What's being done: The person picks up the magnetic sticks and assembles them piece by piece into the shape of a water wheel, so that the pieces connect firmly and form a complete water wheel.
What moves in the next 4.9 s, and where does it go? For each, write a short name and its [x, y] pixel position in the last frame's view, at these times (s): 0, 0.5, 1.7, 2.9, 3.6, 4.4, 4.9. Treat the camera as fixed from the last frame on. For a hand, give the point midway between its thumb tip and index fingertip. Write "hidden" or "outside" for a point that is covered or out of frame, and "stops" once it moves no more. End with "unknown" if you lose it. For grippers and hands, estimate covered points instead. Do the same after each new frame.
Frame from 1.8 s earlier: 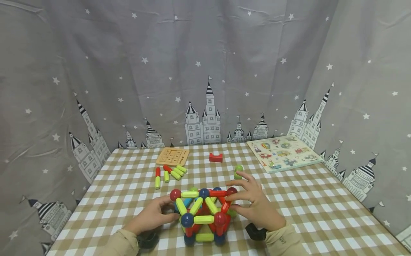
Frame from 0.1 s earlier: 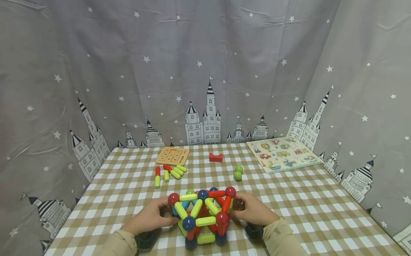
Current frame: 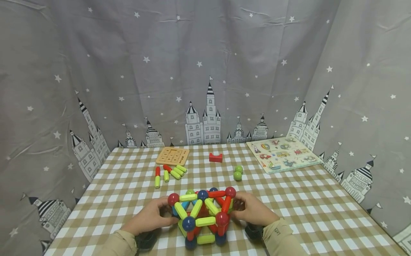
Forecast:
magnetic stick-and-ball wheel structure: [203, 217] [203, 217] [202, 206] [203, 204] [203, 205] [202, 197] [202, 201]
left hand: [173, 212] [172, 211] [174, 204] [174, 202] [175, 198] [171, 188] [176, 188]
right hand: [220, 209] [220, 209] [214, 199] [211, 193] [210, 193] [214, 183] [212, 185]

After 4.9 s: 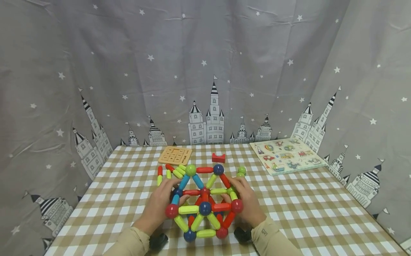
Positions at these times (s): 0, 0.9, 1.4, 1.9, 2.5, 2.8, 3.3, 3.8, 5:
lime green magnetic stick: [159, 181] [159, 181] [159, 181] [160, 181] [158, 184] [166, 195] [179, 217] stops
left hand: [178, 189] [172, 190] [174, 190] [151, 180] [151, 184] [163, 193] [175, 217] [163, 177] [170, 180]
right hand: [215, 186] [217, 189] [230, 187] [224, 186] stops

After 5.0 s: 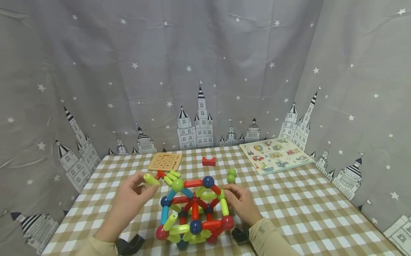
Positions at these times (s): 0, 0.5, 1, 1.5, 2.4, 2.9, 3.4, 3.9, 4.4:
lime green magnetic stick: [152, 180] [189, 219] stops
red magnetic stick: [153, 180] [153, 180] [153, 180] [157, 179] [190, 193] [207, 217] stops
left hand: [158, 186] [187, 220] [146, 173] [151, 182] [182, 194] [200, 223] unknown

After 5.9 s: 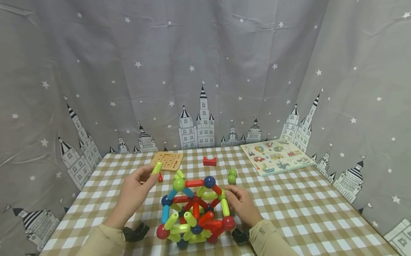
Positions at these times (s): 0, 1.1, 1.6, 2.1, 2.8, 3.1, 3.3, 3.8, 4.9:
lime green magnetic stick: [157, 169] [222, 216] stops
green magnetic ball: [232, 179] [232, 179] [232, 179] [232, 179] [232, 184] [233, 176] [221, 199] [214, 209] [215, 209]
left hand: [155, 173] [216, 218] unknown
right hand: [215, 190] [215, 190] [214, 191] [222, 183] [222, 182] [223, 178] [215, 195] [206, 207] [221, 176]

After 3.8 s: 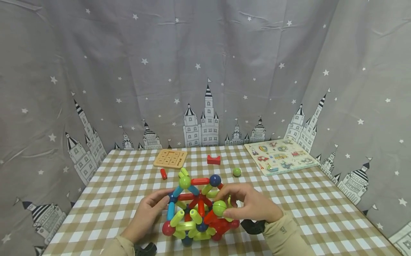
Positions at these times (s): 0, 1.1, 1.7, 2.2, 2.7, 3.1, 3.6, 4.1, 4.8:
green magnetic ball: [237, 172] [235, 178] [204, 188] [187, 207] stops
left hand: [165, 191] [165, 191] [165, 191] [165, 191] [165, 192] [165, 191] [155, 176] [160, 179] [156, 172]
right hand: [212, 205] [225, 174] [198, 185] [177, 210] [218, 167] [218, 183] [218, 186] stops

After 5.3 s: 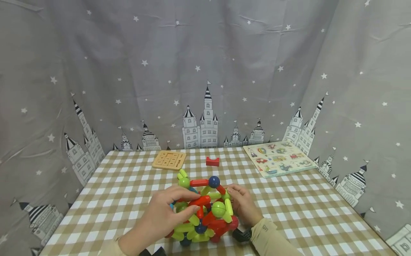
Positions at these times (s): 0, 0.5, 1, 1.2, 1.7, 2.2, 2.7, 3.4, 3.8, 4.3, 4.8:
red magnetic stick: [200, 202] [201, 207] [201, 212] [206, 214] [205, 205] [200, 206] stops
lime green magnetic stick: [180, 176] [180, 176] [180, 176] [180, 176] [180, 176] [180, 176] [180, 177] [173, 181] [170, 170] [171, 193] [175, 194]
left hand: [192, 201] [194, 210] [200, 213] [213, 213] [213, 204] [163, 165] [173, 181] [167, 181] [164, 172] [166, 192] [169, 196]

